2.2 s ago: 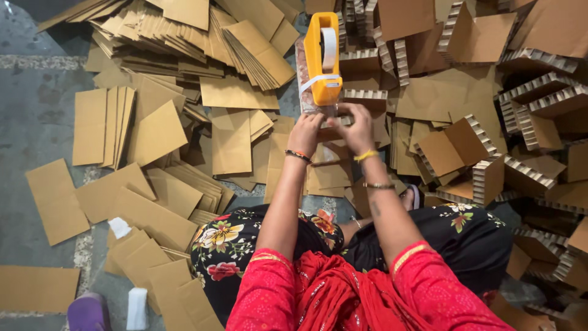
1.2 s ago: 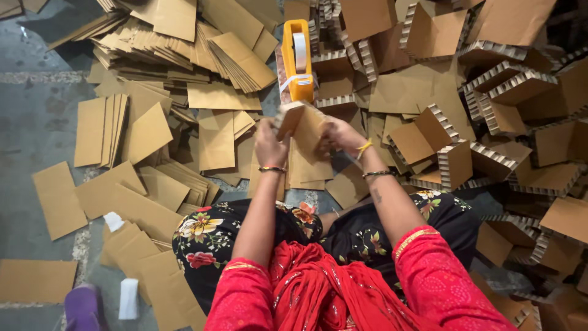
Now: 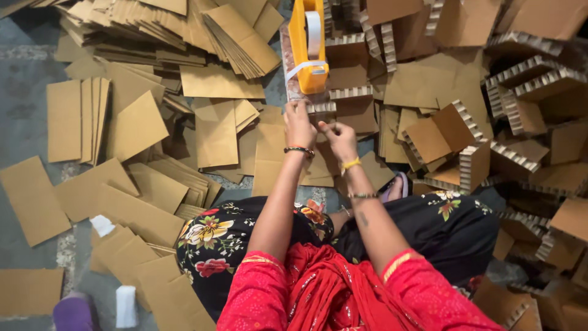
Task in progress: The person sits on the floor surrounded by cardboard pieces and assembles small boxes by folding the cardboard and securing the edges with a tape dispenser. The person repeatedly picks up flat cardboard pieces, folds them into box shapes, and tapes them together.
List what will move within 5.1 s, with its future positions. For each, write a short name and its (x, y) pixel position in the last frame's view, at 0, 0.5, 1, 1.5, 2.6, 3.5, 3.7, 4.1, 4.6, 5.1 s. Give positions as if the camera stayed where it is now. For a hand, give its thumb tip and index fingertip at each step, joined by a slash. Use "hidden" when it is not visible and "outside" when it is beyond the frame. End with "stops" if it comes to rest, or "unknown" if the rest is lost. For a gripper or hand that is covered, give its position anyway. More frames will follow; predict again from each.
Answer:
folded honeycomb cardboard piece: (321, 118) (320, 114) (334, 118) (366, 158) hidden hidden hidden hidden hidden hidden
folded honeycomb cardboard piece: (354, 107) (354, 107) (354, 107) (354, 107) (325, 163) (321, 154) (324, 152) (327, 141) (323, 135) (328, 150)
brown paper sleeve: (424, 84) (424, 84) (424, 84) (424, 84) (424, 84) (424, 84) (424, 84) (415, 79) (405, 78) (343, 137)
left hand: (306, 123)/(307, 103) (305, 121)/(306, 102) (316, 124)/(327, 108) (303, 126)/(300, 115) (301, 132)/(295, 111) (313, 140)/(306, 126) (302, 131)/(304, 129) (304, 133)/(307, 121) (303, 132)/(303, 121) (306, 136)/(315, 125)
right hand: (321, 122)/(323, 130) (315, 112)/(322, 91) (330, 101)/(325, 101) (354, 133)/(353, 129) (343, 148)/(329, 138) (328, 147)/(322, 134) (360, 106)/(358, 104) (394, 93)/(406, 54) (405, 86)/(411, 70) (333, 155)/(341, 126)

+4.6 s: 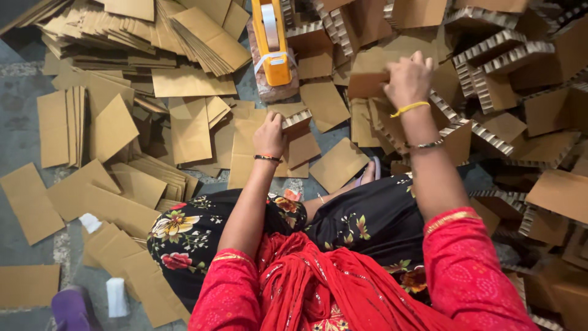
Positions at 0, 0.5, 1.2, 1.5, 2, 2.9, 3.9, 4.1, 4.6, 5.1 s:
folded honeycomb cardboard piece: (299, 136) (308, 150) (303, 140) (293, 127) (299, 127) (306, 133) (284, 129) (291, 127) (293, 125) (295, 119)
brown paper sleeve: (377, 75) (318, 138) (299, 123) hidden hidden (306, 124) hidden hidden hidden hidden
left hand: (283, 133)/(282, 122) (286, 137)/(295, 126) (296, 137)/(291, 123) (269, 117)/(277, 107) (283, 115)/(285, 107) (290, 124)/(292, 118) (277, 125)/(270, 105) (274, 123)/(271, 108) (276, 119)/(275, 102) (278, 119)/(276, 101)
right hand: (381, 83)/(386, 67) (314, 155)/(321, 126) (299, 143)/(308, 128) (287, 62)/(294, 61) (296, 118)/(305, 132) (305, 117)/(302, 111) (290, 117)/(281, 103) (302, 76)/(301, 69) (295, 115)/(299, 127) (289, 109)/(302, 95)

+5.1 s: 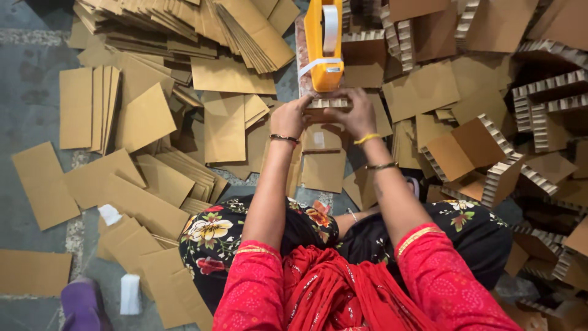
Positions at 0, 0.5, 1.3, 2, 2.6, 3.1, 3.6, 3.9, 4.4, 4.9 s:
folded honeycomb cardboard piece: (324, 120) (337, 125) (323, 105) (329, 113) (326, 110) (347, 107) (347, 79) hidden hidden hidden
folded honeycomb cardboard piece: (427, 40) (427, 40) (427, 40) (427, 40) (427, 40) (427, 40) (427, 40) (427, 40) (418, 29) (329, 159)
brown paper sleeve: hidden (341, 117) hidden hidden hidden (340, 94) (347, 79) hidden hidden hidden
left hand: (310, 118)/(310, 100) (323, 123)/(331, 114) (310, 118)/(312, 90) (316, 112)/(314, 94) (312, 113)/(315, 93) (332, 116)/(344, 103) (306, 126)/(300, 116) (309, 127)/(307, 118) (311, 127)/(310, 120) (311, 138)/(309, 110)
right hand: (325, 110)/(339, 97) (344, 112)/(339, 115) (335, 103)/(336, 88) (326, 114)/(327, 125) (323, 91)/(327, 85) (352, 96)/(346, 95) (381, 66)/(371, 58) outside (422, 18)/outside (352, 154)/(350, 126)

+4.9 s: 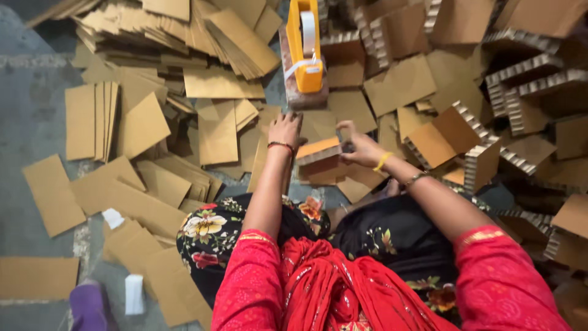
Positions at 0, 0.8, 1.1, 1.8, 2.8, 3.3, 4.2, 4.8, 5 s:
folded honeycomb cardboard piece: (322, 161) (322, 157) (319, 160) (320, 147) (321, 153) (315, 141) (317, 127) (314, 130) (312, 130)
brown paper sleeve: (400, 85) (400, 85) (400, 85) (400, 77) (337, 139) (324, 124) (320, 113) hidden hidden
left hand: (305, 142)/(301, 114) (310, 138)/(306, 112) (316, 129)/(308, 109) (309, 136)/(312, 128) (318, 126)/(321, 125) (319, 143)/(316, 125) (317, 139)/(314, 116) (303, 126)/(305, 114) (296, 119)/(304, 110)
right hand: (345, 155)/(342, 128) (337, 150)/(334, 138) (339, 150)/(330, 139) (379, 92)/(380, 66) (327, 154)/(335, 129) (317, 146)/(328, 125) (315, 138)/(313, 122) (316, 129)/(322, 110) (324, 69)/(323, 65)

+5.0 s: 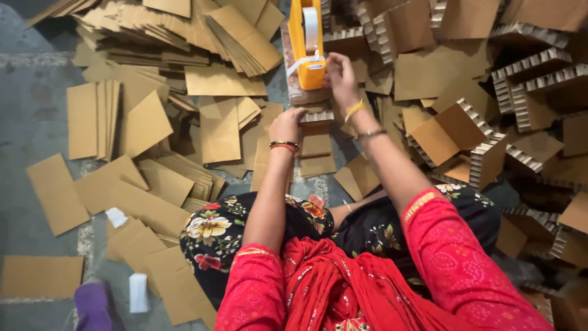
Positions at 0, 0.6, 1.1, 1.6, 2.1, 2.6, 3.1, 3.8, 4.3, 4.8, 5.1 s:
folded honeycomb cardboard piece: (315, 131) (318, 122) (318, 124) (329, 120) (301, 93) (318, 122) (316, 122) (322, 124) (329, 117) (318, 116) (319, 113)
brown paper sleeve: hidden hidden hidden (331, 116) (305, 93) hidden hidden hidden (327, 110) (317, 109) hidden
left hand: (298, 121)/(307, 111) (309, 117)/(312, 104) (304, 116)/(312, 105) (319, 127)/(329, 116) (293, 110)/(277, 107) (306, 119)/(306, 107) (306, 116)/(309, 105) (312, 115)/(315, 105) (315, 117)/(323, 107) (314, 113)/(322, 99) (309, 113)/(314, 81)
right hand: (325, 69)/(324, 64) (322, 119)/(324, 130) (314, 84)/(316, 84) (336, 111)/(336, 103) (316, 109)/(325, 84) (331, 90)/(330, 80) (329, 109)/(332, 122) (322, 87)/(327, 87) (330, 102)/(329, 97) (325, 108)/(320, 87) (321, 113)/(323, 99)

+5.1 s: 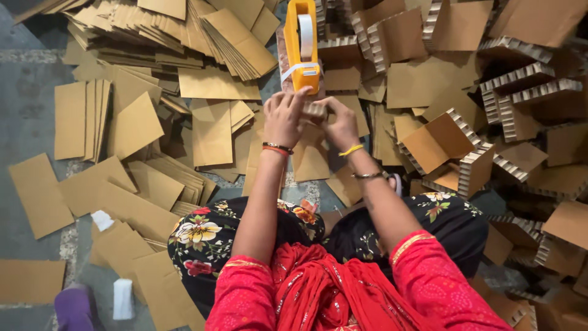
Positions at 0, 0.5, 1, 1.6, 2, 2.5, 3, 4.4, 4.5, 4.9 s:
folded honeycomb cardboard piece: (311, 120) (314, 123) (315, 121) (313, 117) (331, 121) (350, 145) hidden hidden hidden hidden
folded honeycomb cardboard piece: (396, 40) (396, 40) (396, 40) (396, 40) (396, 40) (396, 40) (387, 32) (326, 151) (324, 153) (319, 146)
brown paper sleeve: hidden hidden hidden hidden (331, 116) (350, 145) hidden hidden hidden hidden
brown paper sleeve: (424, 85) (424, 85) (424, 85) (424, 85) (424, 85) (424, 85) (424, 85) (424, 85) (424, 85) (409, 79)
left hand: (301, 119)/(308, 88) (297, 123)/(306, 104) (302, 122)/(303, 104) (298, 124)/(306, 107) (317, 127)/(323, 120) (294, 114)/(294, 105) (308, 134)/(301, 106) (314, 158)/(315, 135) (310, 149)/(312, 131) (305, 141)/(314, 126)
right hand: (313, 120)/(316, 106) (314, 54)/(318, 57) (317, 119)/(319, 126) (309, 84)/(310, 84) (341, 108)/(335, 106) (340, 106)/(333, 112) (388, 26)/(366, 18) (329, 144)/(327, 121) (343, 119)/(345, 98) (390, 107)/(399, 57)

